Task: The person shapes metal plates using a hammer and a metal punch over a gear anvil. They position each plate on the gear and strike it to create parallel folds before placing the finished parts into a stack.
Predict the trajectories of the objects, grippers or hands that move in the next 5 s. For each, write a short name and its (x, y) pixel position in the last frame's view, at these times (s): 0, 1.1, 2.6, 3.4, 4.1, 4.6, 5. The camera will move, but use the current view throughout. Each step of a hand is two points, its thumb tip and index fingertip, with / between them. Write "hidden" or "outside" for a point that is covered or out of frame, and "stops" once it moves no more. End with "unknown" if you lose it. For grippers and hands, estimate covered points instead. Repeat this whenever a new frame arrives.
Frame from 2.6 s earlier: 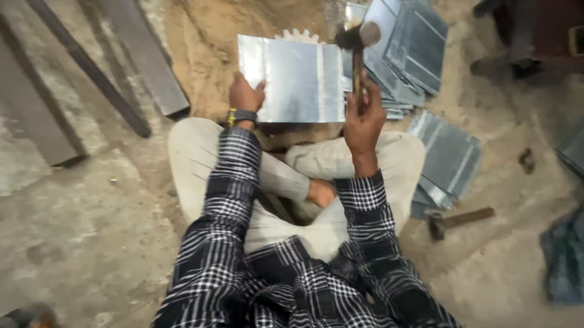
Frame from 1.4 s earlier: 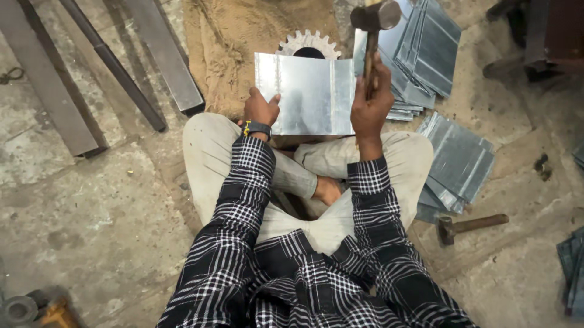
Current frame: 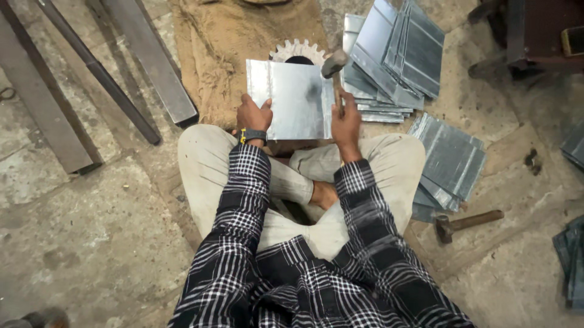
creased galvanized metal plate: (289, 100) (288, 90) (277, 95) (278, 92) (277, 81) (277, 77) (274, 69)
wooden-handled hammer: (337, 86) (337, 87) (372, 51) (338, 83) (341, 81) (336, 85) (342, 77)
left hand: (270, 101)/(250, 102) (265, 91)/(244, 92) (247, 106)/(230, 80) (246, 101)/(228, 84) (246, 90)/(225, 74) (247, 88)/(226, 72) (243, 79)/(222, 65)
right hand: (336, 105)/(342, 89) (332, 108)/(338, 94) (356, 86)/(373, 63) (337, 108)/(344, 88) (338, 103)/(349, 82) stops

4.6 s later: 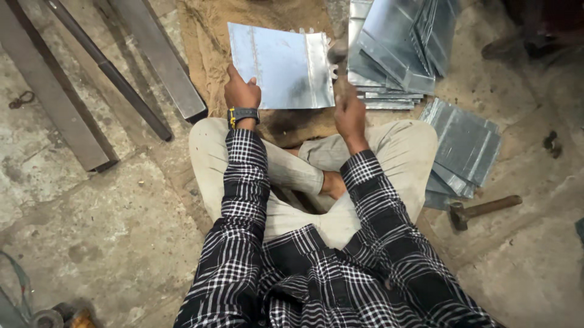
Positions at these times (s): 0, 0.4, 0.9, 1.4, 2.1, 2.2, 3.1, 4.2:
creased galvanized metal plate: (282, 68) (278, 61) (277, 56) (276, 44) (276, 36) (276, 36) (275, 34) (275, 40)
wooden-handled hammer: (342, 73) (347, 64) (346, 68) (340, 76) (372, 58) (362, 68) (353, 77) (343, 84)
left hand: (252, 81)/(231, 67) (249, 73)/(228, 59) (249, 69)/(226, 54) (246, 55)/(223, 39) (246, 45)/(220, 27) stops
right hand: (346, 89)/(355, 74) (346, 89)/(355, 69) (345, 92)/(354, 75) (344, 93)/(352, 76) (356, 92)/(368, 77) (352, 93)/(363, 77) (347, 99)/(355, 85) (337, 104)/(343, 91)

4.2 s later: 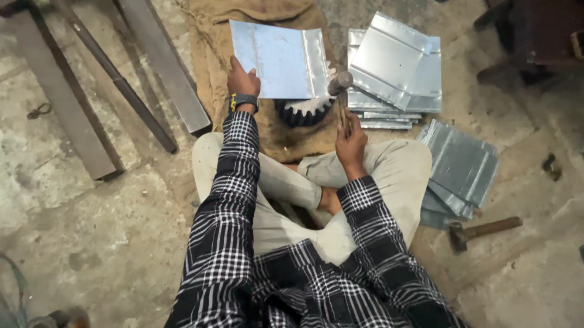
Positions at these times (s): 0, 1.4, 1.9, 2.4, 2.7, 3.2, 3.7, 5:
creased galvanized metal plate: (280, 62) (285, 91) (284, 93) (287, 104) (285, 106) (283, 113) (314, 61) (295, 110)
wooden-handled hammer: (343, 104) (347, 94) (339, 95) (351, 81) (342, 90) (358, 101) (390, 104) (333, 100)
left hand: (253, 67)/(228, 50) (257, 102)/(235, 86) (257, 103)/(236, 88) (258, 116)/(237, 98) (256, 119)/(235, 102) (260, 116)/(257, 113) (271, 91)/(285, 80) (278, 130)/(267, 97)
right hand: (337, 122)/(343, 110) (344, 118)/(351, 106) (337, 118)/(342, 101) (344, 108)/(352, 97) (337, 109)/(344, 93) (352, 119)/(364, 101) (377, 111)/(398, 99) (329, 119)/(338, 101)

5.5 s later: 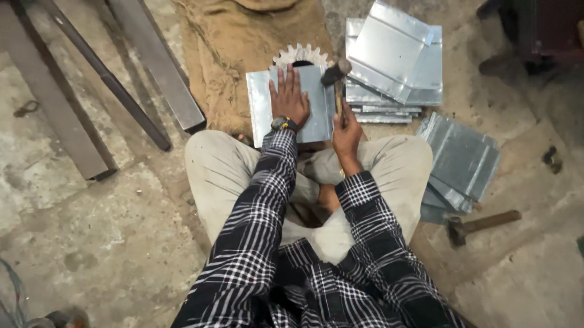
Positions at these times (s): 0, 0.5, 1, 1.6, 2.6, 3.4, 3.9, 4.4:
creased galvanized metal plate: (291, 106) (298, 104) (298, 101) (297, 100) (294, 86) (292, 84) stops
wooden-handled hammer: (339, 93) (456, 50) (386, 39) (384, 54) (356, 68) (343, 68) (345, 85) (338, 93)
left hand: (308, 89)/(297, 61) (307, 90)/(298, 64) (306, 86)/(298, 60) (303, 83)/(292, 59) (300, 67)/(293, 43) (307, 80)/(299, 57) (306, 78)/(297, 55) (308, 76)/(299, 51)
right hand: (333, 110)/(344, 90) (402, 85)/(434, 65) (377, 75)/(394, 49) (371, 94)/(388, 73) (350, 93)/(363, 76) (344, 99)/(355, 79) (341, 106)/(351, 88) (338, 108)/(348, 89)

